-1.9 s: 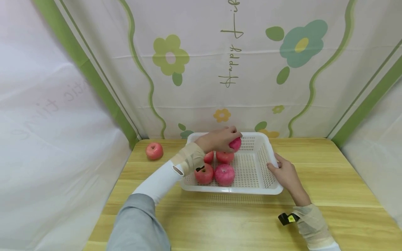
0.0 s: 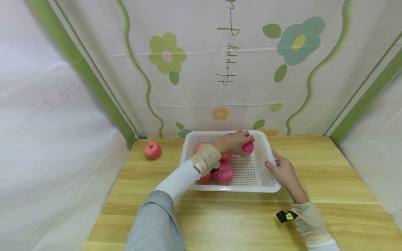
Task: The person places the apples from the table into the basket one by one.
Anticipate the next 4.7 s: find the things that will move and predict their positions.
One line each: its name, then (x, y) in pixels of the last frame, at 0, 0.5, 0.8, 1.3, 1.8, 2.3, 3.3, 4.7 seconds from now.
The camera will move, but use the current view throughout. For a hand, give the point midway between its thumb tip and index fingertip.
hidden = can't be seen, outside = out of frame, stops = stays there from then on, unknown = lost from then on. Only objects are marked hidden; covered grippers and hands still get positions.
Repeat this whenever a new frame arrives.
left hand: (252, 149) (250, 152) (249, 154) (250, 155) (251, 155) (252, 155) (249, 152) (218, 139)

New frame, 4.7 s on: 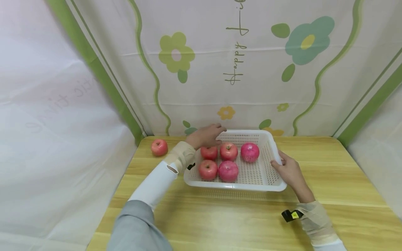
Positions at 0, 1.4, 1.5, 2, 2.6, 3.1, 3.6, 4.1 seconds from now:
left hand: (225, 138) (194, 128) (192, 127) (183, 129) (172, 133) (169, 139) (166, 142) (164, 144)

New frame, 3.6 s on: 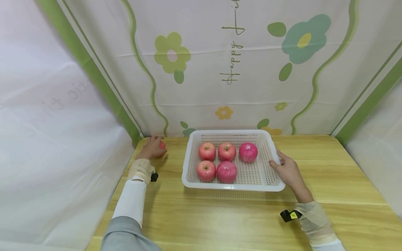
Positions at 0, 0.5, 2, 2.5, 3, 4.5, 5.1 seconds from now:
red apple: (160, 148) (160, 147) (160, 148) (160, 148) (162, 146) (170, 140) (176, 140)
left hand: (163, 144) (161, 145) (162, 147) (162, 147) (164, 146) (175, 140) (179, 141)

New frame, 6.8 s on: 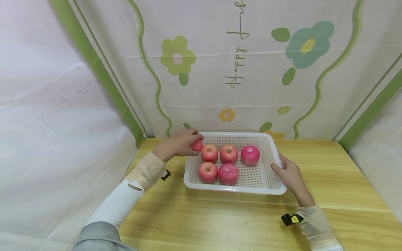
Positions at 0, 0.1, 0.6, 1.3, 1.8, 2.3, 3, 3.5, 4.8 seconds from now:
red apple: (196, 145) (197, 146) (203, 148) (212, 149) (219, 151) (226, 152) (233, 155) (239, 158) (254, 167)
left hand: (200, 147) (202, 148) (208, 150) (218, 152) (225, 153) (231, 155) (239, 159) (243, 162) (260, 172)

